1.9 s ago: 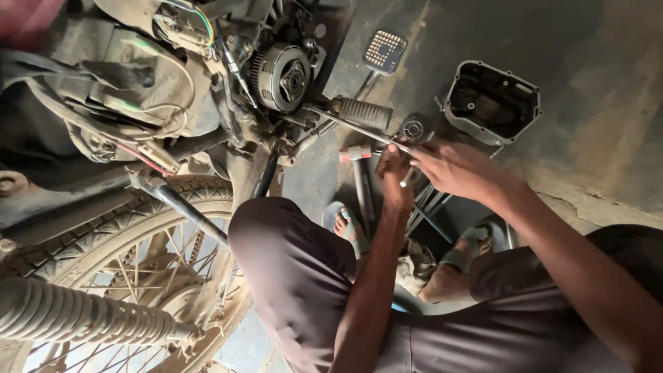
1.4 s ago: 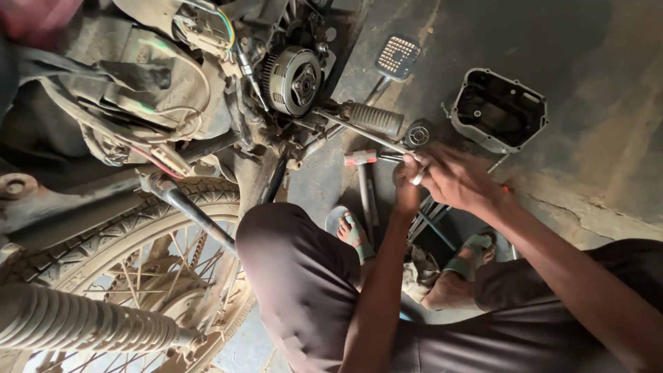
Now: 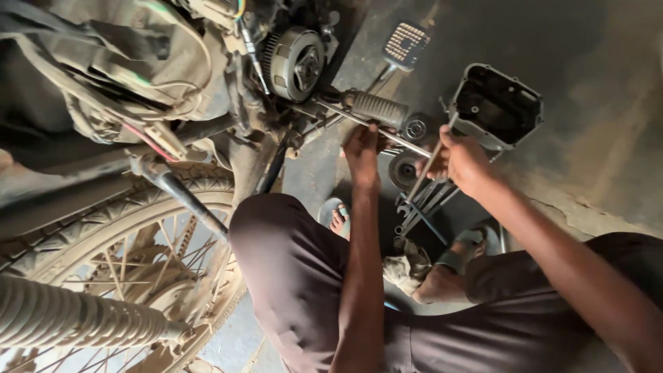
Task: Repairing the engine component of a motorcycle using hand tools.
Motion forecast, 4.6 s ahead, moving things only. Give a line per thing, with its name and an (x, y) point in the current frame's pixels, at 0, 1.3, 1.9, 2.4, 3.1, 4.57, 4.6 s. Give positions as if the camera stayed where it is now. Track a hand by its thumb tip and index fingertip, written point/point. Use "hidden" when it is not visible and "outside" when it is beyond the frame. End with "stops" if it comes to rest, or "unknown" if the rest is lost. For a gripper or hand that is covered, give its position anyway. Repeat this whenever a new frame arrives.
right hand: (447, 132)/(439, 147) (445, 128)/(429, 156) (441, 139)/(425, 166) (430, 178)/(446, 136) (434, 128)/(423, 157) (442, 131)/(420, 159) (443, 131)/(422, 158)

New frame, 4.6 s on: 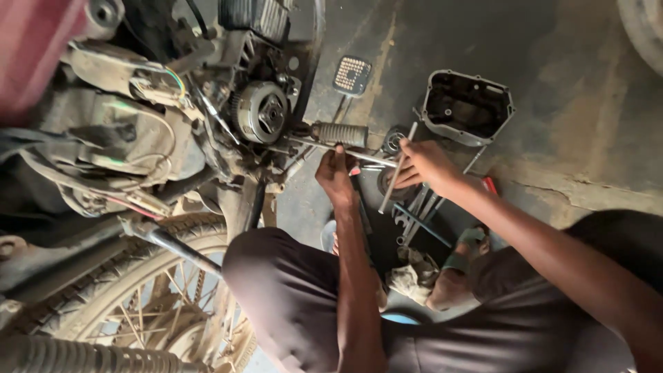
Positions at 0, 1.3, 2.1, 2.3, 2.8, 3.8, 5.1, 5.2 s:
metal T-handle socket wrench: (360, 155) (363, 155) (377, 152) (382, 137) (377, 120) (376, 121) (385, 119) (385, 119)
left hand: (340, 148)/(344, 149) (342, 146)/(345, 147) (354, 145)/(365, 151) (370, 133)/(376, 131) (362, 121)/(364, 114) (363, 122)/(361, 113) (368, 120)/(364, 111) (368, 119)/(363, 110)
right hand: (405, 139)/(393, 168) (394, 158)/(402, 164) (408, 162)/(409, 149) (415, 157)/(424, 153) (412, 140)/(412, 133) (422, 150)/(399, 138) (425, 138)/(406, 134) (425, 139)/(406, 135)

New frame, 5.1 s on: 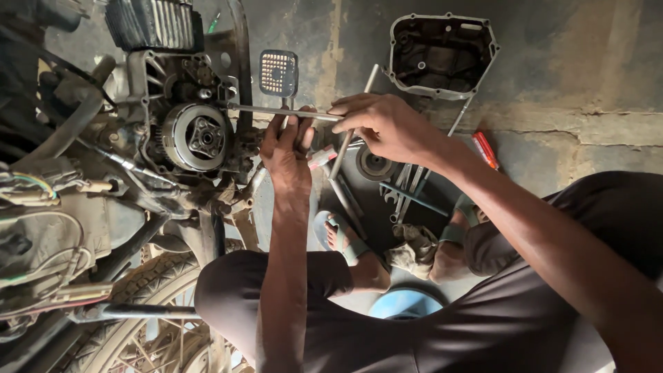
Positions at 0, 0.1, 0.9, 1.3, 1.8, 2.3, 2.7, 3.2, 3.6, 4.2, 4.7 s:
metal T-handle socket wrench: (311, 115) (311, 114) (316, 113) (312, 114) (311, 110) (305, 112) (305, 118) (296, 124) (286, 124) (290, 115) (282, 120)
left hand: (293, 119)/(290, 105) (292, 119)/(288, 105) (295, 116)/(293, 103) (291, 115)/(289, 101) (293, 116)/(288, 102) (290, 119)/(289, 102) (287, 117)/(289, 107) (288, 114)/(289, 110) (281, 110)/(285, 109) (273, 102)/(277, 97) (276, 102)/(280, 101)
right hand: (361, 128)/(336, 132) (362, 129)/(337, 131) (374, 137)/(348, 134) (355, 142)/(339, 136) (351, 129)/(333, 123) (339, 116)/(330, 67) (378, 140)/(376, 125) (351, 120)/(336, 84) (334, 187)/(311, 163) (349, 182)/(352, 185) (333, 174)/(306, 162)

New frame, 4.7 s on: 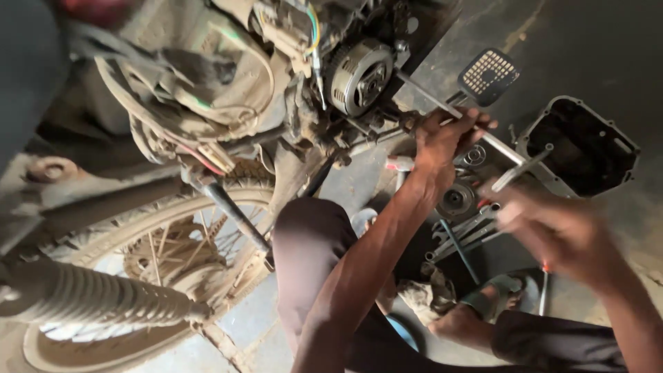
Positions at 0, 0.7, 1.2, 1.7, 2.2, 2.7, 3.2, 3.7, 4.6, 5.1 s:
metal T-handle socket wrench: (483, 133) (486, 135) (487, 133) (491, 135) (475, 141) (482, 143) (487, 144) (493, 147) (497, 151) (506, 144)
left hand: (473, 111)/(474, 112) (479, 116)/(477, 116) (480, 117)/(477, 117) (483, 118)/(482, 120) (476, 121)/(475, 120) (481, 121)/(481, 121) (473, 121)/(481, 121) (481, 125)/(489, 126) (482, 131)/(495, 134) (494, 138)/(495, 137)
right hand: (512, 214)/(500, 187) (516, 189)/(566, 139) (552, 170)/(518, 186) (551, 173)/(520, 189) (503, 198)/(509, 188) (517, 178)/(521, 186) (520, 178)/(527, 162) (523, 187)/(523, 161) (517, 191)/(516, 160) (519, 185)/(525, 149)

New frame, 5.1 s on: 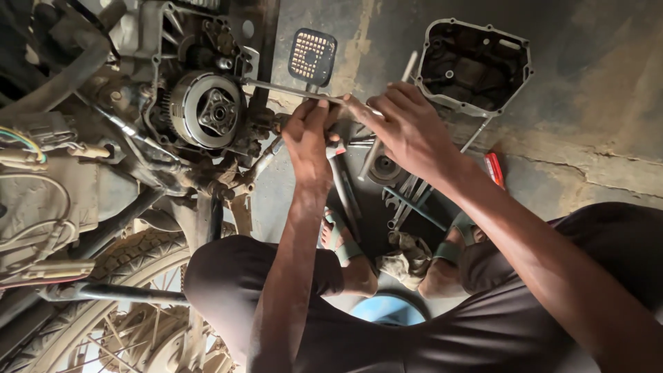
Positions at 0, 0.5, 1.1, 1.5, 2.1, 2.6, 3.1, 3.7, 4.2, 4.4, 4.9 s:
metal T-handle socket wrench: (338, 100) (332, 98) (329, 96) (319, 105) (313, 105) (315, 105) (313, 102) (315, 123) (298, 167) (298, 175) (302, 186)
left hand: (320, 103)/(330, 98) (315, 107)/(317, 92) (368, 140)/(353, 108) (385, 125)/(373, 95) (365, 109)/(361, 107) (368, 106)/(362, 101) (376, 102)/(362, 81) (321, 144)/(296, 118) (250, 162)/(246, 149) (243, 161)/(242, 144) (217, 165)/(217, 148)
right hand: (378, 127)/(351, 97) (367, 117)/(342, 98) (363, 119)/(346, 95) (355, 137)/(360, 139) (351, 136)/(358, 128) (351, 129)/(354, 127) (361, 106)/(354, 106) (364, 135)/(342, 123) (354, 169)/(336, 158) (346, 181)/(326, 172) (333, 207)/(315, 185)

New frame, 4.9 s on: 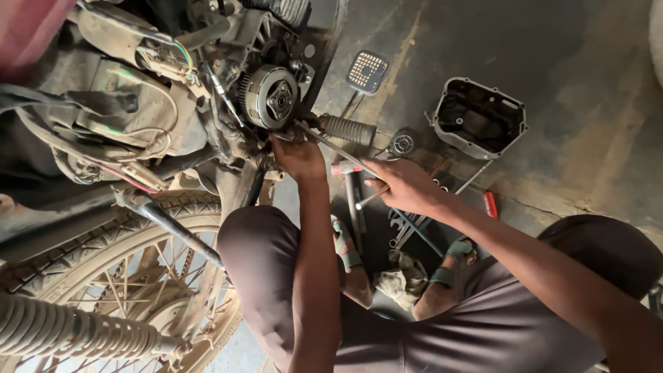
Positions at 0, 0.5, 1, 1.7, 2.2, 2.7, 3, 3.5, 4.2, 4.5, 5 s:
metal T-handle socket wrench: (350, 157) (359, 155) (361, 146) (358, 153) (357, 153) (360, 153) (360, 155) (361, 154) (362, 153) stops
right hand: (371, 182)/(362, 158) (385, 170)/(366, 151) (388, 164)/(369, 141) (374, 167)/(363, 147) (371, 180)/(362, 150) (379, 173)/(365, 148) (380, 170)/(364, 152) (379, 172)/(365, 151) (380, 166)/(366, 152) (377, 165)/(363, 148) (384, 159)/(366, 146)

